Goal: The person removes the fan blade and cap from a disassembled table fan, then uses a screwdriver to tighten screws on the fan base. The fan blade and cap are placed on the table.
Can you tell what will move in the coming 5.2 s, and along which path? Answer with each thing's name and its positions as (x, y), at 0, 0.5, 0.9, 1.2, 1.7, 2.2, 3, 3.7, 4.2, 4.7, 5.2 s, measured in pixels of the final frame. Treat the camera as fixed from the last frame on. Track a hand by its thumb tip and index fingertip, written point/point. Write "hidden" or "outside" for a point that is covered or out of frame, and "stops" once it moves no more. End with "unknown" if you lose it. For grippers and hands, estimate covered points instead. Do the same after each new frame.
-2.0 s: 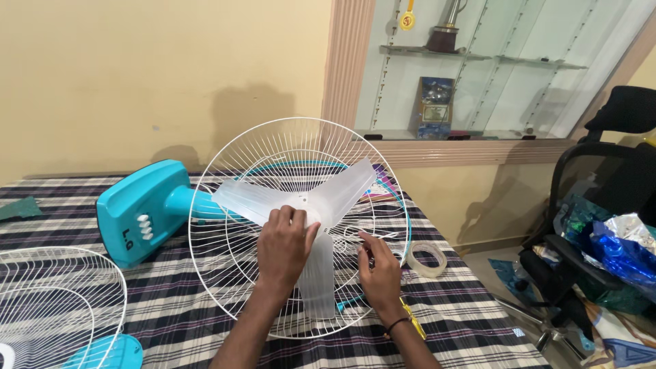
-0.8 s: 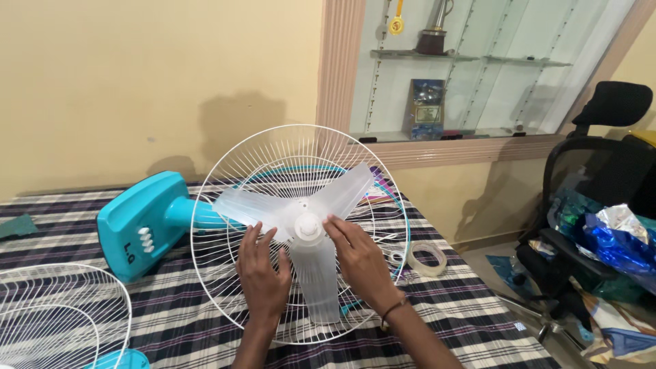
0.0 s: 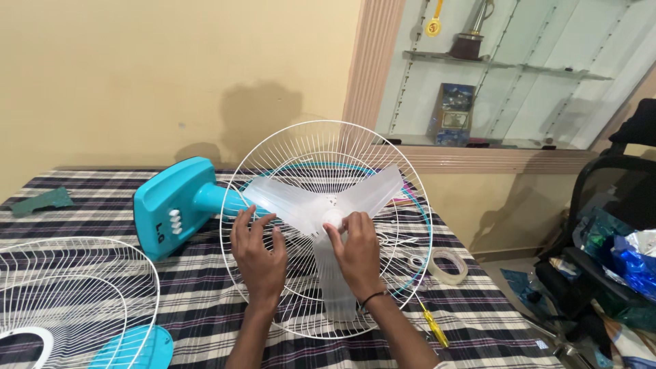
white round blade cap: (333, 218) (329, 220) (329, 220) (328, 219) (328, 219) (329, 222) (330, 222) (330, 221) (335, 227) (364, 234) (352, 243)
left hand: (277, 231)/(272, 217) (304, 241)/(304, 229) (315, 252)/(316, 239) (302, 245)/(301, 232) (296, 241)/(292, 225) (297, 241)/(292, 224) (297, 243)/(293, 227) (300, 244)/(296, 230) (300, 245)/(297, 229) (306, 244)/(304, 229) (342, 246)/(339, 234)
right hand: (324, 227)/(342, 230) (339, 232)/(359, 212) (348, 249)/(323, 238) (348, 240)/(320, 221) (321, 226)/(338, 224) (338, 223)/(355, 208) (341, 243)/(324, 228) (323, 227)/(341, 234) (334, 230)/(342, 229) (369, 245)/(371, 231) (357, 255)/(358, 239)

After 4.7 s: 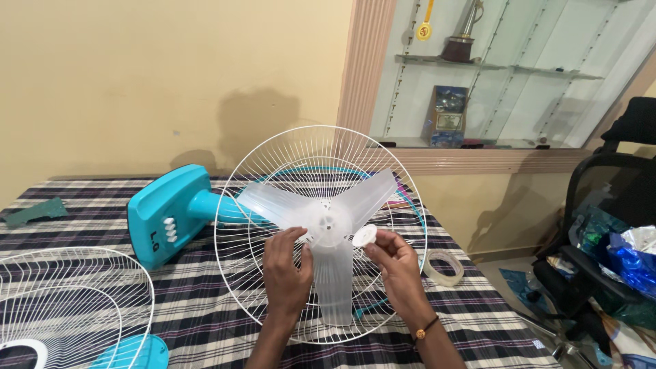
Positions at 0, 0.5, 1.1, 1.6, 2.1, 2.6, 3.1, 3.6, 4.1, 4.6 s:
white round blade cap: (364, 237) (352, 246) (319, 241) (316, 255) (199, 282) (192, 312) (178, 336) (167, 327) (158, 350) (158, 348)
left hand: (306, 248)/(304, 232) (342, 249)/(339, 237) (308, 240)/(308, 234) (305, 255)/(300, 237) (183, 290)/(182, 277) (178, 320)/(173, 307) (161, 347)/(154, 333) (153, 338)/(146, 326) (140, 359)/(136, 359) (149, 355)/(136, 354)
right hand: (369, 247)/(371, 234) (357, 257)/(359, 242) (350, 258)/(348, 244) (333, 265)/(333, 247) (286, 295)/(280, 279) (221, 329)/(214, 317) (202, 352)/(196, 330) (195, 351)/(190, 331) (194, 351)/(191, 330) (196, 355)/(191, 336)

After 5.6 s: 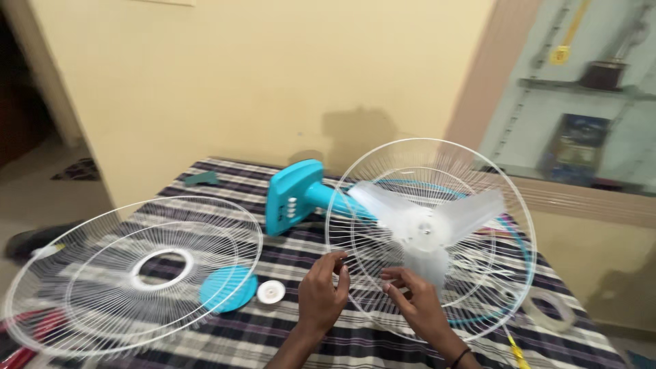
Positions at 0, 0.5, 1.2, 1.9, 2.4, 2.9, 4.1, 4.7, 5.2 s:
translucent three-wing fan blade: (424, 229) (424, 229) (430, 238) (425, 236) (427, 235) (427, 237) (433, 238) (409, 234) (392, 236)
left hand: (344, 269)/(344, 256) (409, 262)/(407, 251) (400, 241)/(394, 235) (406, 242)/(412, 245) (410, 243)/(414, 249) (411, 242)/(415, 250) (411, 240)/(418, 242) (384, 224)/(393, 230) (375, 221)/(380, 226)
right hand: (385, 284)/(383, 273) (456, 278)/(450, 271) (468, 259)/(471, 252) (434, 259)/(431, 254) (437, 260)/(432, 262) (438, 261)/(432, 264) (444, 260)/(440, 264) (468, 258)/(459, 267) (486, 249)/(510, 229)

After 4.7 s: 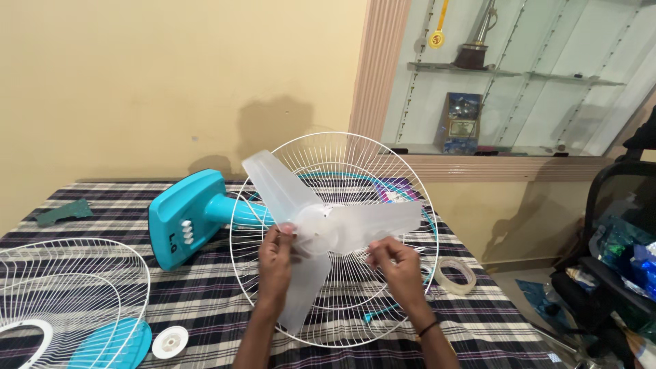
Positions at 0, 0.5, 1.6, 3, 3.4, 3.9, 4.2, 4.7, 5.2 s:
translucent three-wing fan blade: (319, 230) (301, 237) (283, 252) (107, 297) (34, 317) outside outside outside outside
left hand: (287, 228)/(299, 232) (275, 228)/(284, 231) (207, 292)/(211, 284) outside outside outside outside outside (125, 336)/(108, 307)
right hand: (375, 245)/(368, 255) (387, 236)/(405, 211) (333, 258)/(333, 255) (191, 333)/(201, 270) (121, 342)/(145, 284) (71, 340)/(96, 286) (80, 353)/(107, 303) (81, 336)/(97, 296) (131, 333)/(133, 304)

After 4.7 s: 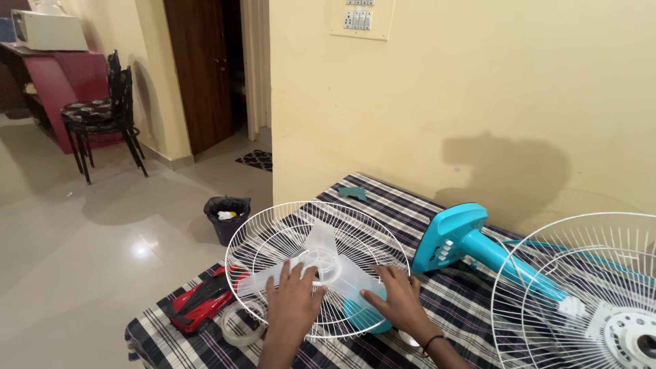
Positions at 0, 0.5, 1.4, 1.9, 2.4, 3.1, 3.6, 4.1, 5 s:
left hand: (324, 289)/(313, 270) (402, 317)/(394, 287) (556, 328)/(547, 290) (505, 308)/(491, 291) (498, 308)/(503, 310) (501, 310)/(510, 319) (516, 321)/(513, 321) (510, 312)/(492, 308) (436, 271)/(411, 246)
right hand: (362, 293)/(374, 270) (403, 317)/(408, 295) outside outside outside outside outside outside outside

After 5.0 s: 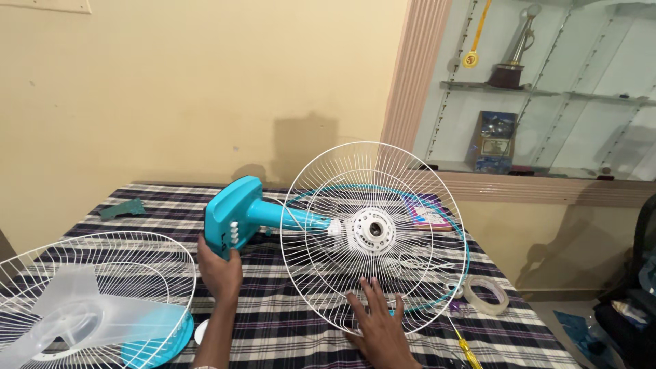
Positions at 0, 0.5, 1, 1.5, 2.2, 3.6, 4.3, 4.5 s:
teal table fan body with white rear grille: (327, 223) (331, 217) (338, 221) (338, 222) (342, 223) (335, 226) stops
left hand: (233, 248)/(200, 235) (242, 251)/(217, 249) (257, 263)/(230, 267) (258, 241)/(228, 232) (263, 249)/(234, 227) (212, 226)/(212, 219) (228, 229)/(236, 227) (227, 228)/(241, 234)
right hand: (347, 338)/(349, 294) (381, 302)/(360, 285) (368, 301)/(373, 293) (362, 305)/(383, 273) (379, 304)/(377, 270) (364, 299)/(383, 259) (411, 271)/(413, 279) (401, 274)/(394, 288)

